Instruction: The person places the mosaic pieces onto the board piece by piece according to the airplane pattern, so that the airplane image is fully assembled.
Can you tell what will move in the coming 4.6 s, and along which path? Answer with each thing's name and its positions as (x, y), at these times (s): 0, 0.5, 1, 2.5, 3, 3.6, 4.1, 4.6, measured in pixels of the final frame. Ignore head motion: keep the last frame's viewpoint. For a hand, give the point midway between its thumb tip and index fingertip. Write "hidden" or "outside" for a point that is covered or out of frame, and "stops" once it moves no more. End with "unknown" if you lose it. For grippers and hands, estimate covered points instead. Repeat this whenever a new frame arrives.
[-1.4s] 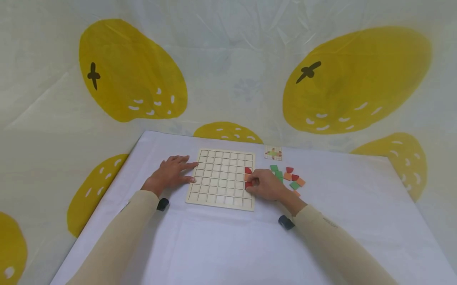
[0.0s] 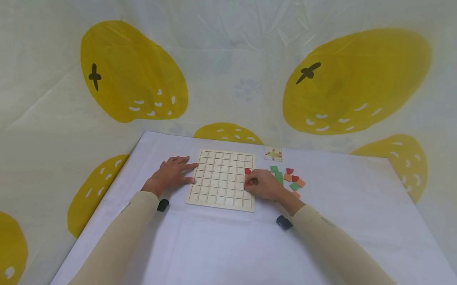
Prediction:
orange square tile: (301, 183) (301, 183) hidden (299, 182) (296, 180) (288, 182) (280, 183) (273, 184)
right hand: (249, 186) (265, 182) (288, 182) (306, 185) (304, 183) (295, 184) (286, 185) (278, 186)

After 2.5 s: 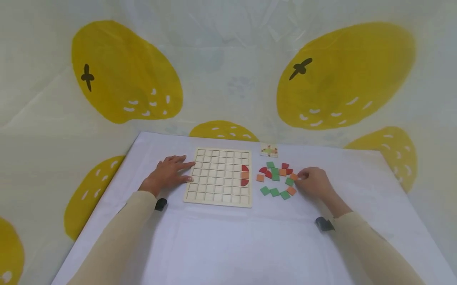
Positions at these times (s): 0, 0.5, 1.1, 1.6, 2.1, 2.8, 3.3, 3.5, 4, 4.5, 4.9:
orange square tile: (294, 177) (292, 175) (284, 178) (276, 179) (269, 180) (261, 181) (252, 183) (249, 183) (246, 183) (243, 183) (240, 183)
right hand: (302, 180) (299, 178) (291, 179) (282, 181) (274, 182) (266, 182) (259, 183) (256, 184) (252, 185) (249, 186) (246, 185)

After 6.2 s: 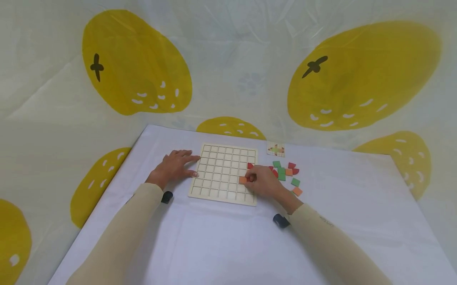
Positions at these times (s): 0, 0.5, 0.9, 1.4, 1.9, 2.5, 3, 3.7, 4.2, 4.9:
orange square tile: (297, 191) (297, 191) (297, 191) hidden hidden (297, 191) (296, 191) (290, 188) (276, 186) (258, 184)
right hand: (248, 182) (247, 182) (251, 180) (274, 183) (295, 187) (302, 190) (303, 192) (298, 191) (282, 189) (264, 186)

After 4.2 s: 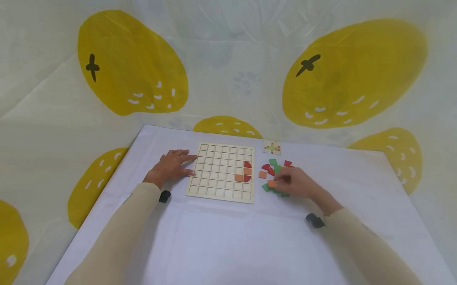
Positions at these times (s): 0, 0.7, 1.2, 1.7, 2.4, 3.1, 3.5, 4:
orange square tile: (272, 184) (254, 182) (244, 181) (238, 180) (235, 178) (238, 173) stops
right hand: (278, 186) (261, 184) (249, 184) (243, 184) (241, 179) (244, 175) (246, 173) (246, 172)

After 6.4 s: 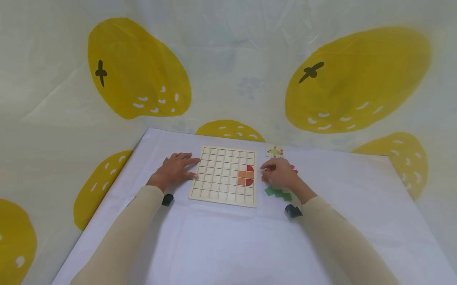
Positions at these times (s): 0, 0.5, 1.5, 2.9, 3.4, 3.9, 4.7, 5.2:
green square tile: (294, 184) (294, 184) (294, 184) (294, 184) (294, 184) (294, 184) (292, 185) (284, 185)
right hand: (265, 172) (286, 171) (299, 173) (295, 173) (294, 175) (296, 179) (298, 187) (289, 186)

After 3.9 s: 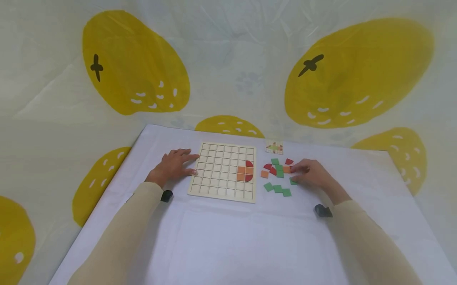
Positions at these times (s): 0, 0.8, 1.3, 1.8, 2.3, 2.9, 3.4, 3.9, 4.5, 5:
green square tile: (293, 180) (292, 180) (284, 181) (277, 180) (268, 178) (260, 177) (254, 174) (250, 174) (244, 172) (239, 171)
right hand: (295, 175) (297, 182) (289, 181) (282, 182) (273, 181) (265, 180) (258, 178) (253, 177) (248, 175) (243, 174)

